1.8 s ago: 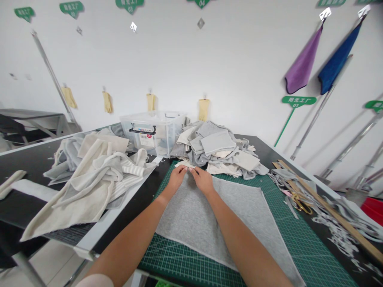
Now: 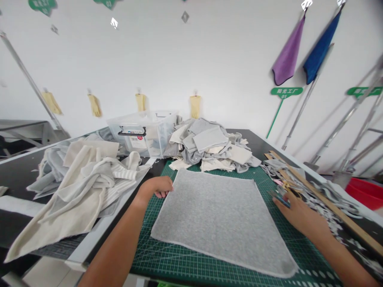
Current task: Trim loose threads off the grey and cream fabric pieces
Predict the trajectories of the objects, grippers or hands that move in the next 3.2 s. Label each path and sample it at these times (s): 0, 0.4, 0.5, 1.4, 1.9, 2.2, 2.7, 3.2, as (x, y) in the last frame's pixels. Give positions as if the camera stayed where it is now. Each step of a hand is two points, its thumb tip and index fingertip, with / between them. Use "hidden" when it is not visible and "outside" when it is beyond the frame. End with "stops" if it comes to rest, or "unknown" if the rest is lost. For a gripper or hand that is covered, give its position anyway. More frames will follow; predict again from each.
grey hemmed fabric piece: (217, 212) (217, 211) (218, 212) (217, 211) (217, 211) (219, 212) (220, 202) (213, 189)
left hand: (174, 193)/(171, 193) (171, 209)/(162, 211) (169, 217)/(158, 220) (160, 232)/(159, 226) (159, 235)/(159, 226) (159, 234)/(168, 212) (171, 195)/(171, 196) (152, 160)/(154, 158)
right hand: (275, 197)/(282, 200) (278, 210)/(284, 216) (276, 219)/(283, 229) (296, 269)/(298, 268) (299, 267)/(304, 276) (298, 248)/(295, 249) (281, 211)/(276, 201) (301, 178)/(295, 172)

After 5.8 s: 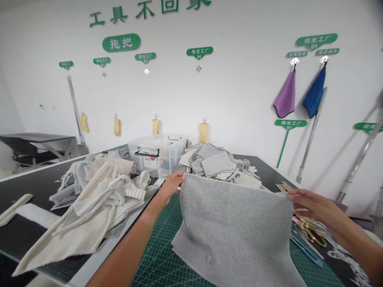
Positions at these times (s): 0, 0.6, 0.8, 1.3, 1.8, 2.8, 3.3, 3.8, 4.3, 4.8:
grey hemmed fabric piece: (235, 231) (235, 245) (235, 240) (240, 241) (237, 240) (232, 244) (227, 242) stops
blue thread snips: (308, 250) hidden hidden hidden (305, 246) (253, 211) (243, 215) (241, 214) hidden hidden
left hand: (187, 178)/(187, 179) (241, 200)/(242, 196) (240, 198)/(241, 201) (240, 200)/(241, 204) (240, 200)/(242, 204) (234, 211)/(235, 217) stops

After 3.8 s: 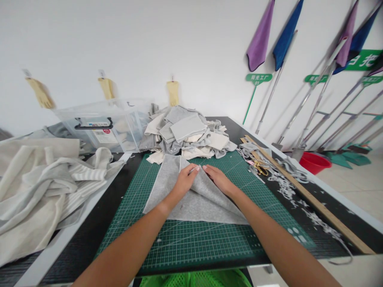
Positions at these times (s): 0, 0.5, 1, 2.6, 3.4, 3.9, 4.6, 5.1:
grey hemmed fabric piece: (195, 195) (194, 196) (194, 196) (200, 196) (216, 155) (214, 182) (218, 200) (218, 199)
blue thread snips: (206, 171) hidden hidden (221, 158) (315, 97) (250, 137) (197, 169) (191, 177)
left hand: (199, 168)/(202, 170) (198, 168)/(201, 171) (198, 169)/(201, 173) (195, 177)/(196, 173) (144, 138)/(148, 137) (154, 183)/(161, 185) (182, 176)/(181, 182) (181, 178)/(184, 182)
right hand: (205, 167)/(206, 175) (204, 168)/(206, 176) (203, 169)/(207, 177) (213, 161)/(215, 161) (284, 105)/(298, 110) unknown

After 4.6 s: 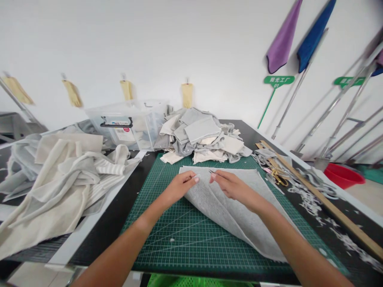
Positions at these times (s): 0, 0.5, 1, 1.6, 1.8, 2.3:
blue thread snips: (214, 173) (206, 181) (205, 183) hidden hidden hidden
right hand: (213, 174)/(212, 184) (208, 180)/(209, 189) (207, 182)/(209, 193) (205, 186)/(206, 193) stops

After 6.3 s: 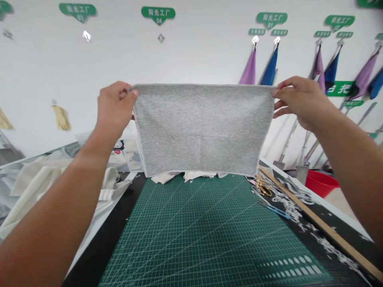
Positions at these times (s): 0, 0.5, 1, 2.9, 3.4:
grey hemmed fabric piece: (202, 132) (208, 136) (215, 195) (19, 198) (19, 198)
left hand: (138, 94)/(137, 94) (139, 93)/(140, 95) (207, 148)/(210, 153) (95, 187)/(94, 187) (134, 194)/(134, 204)

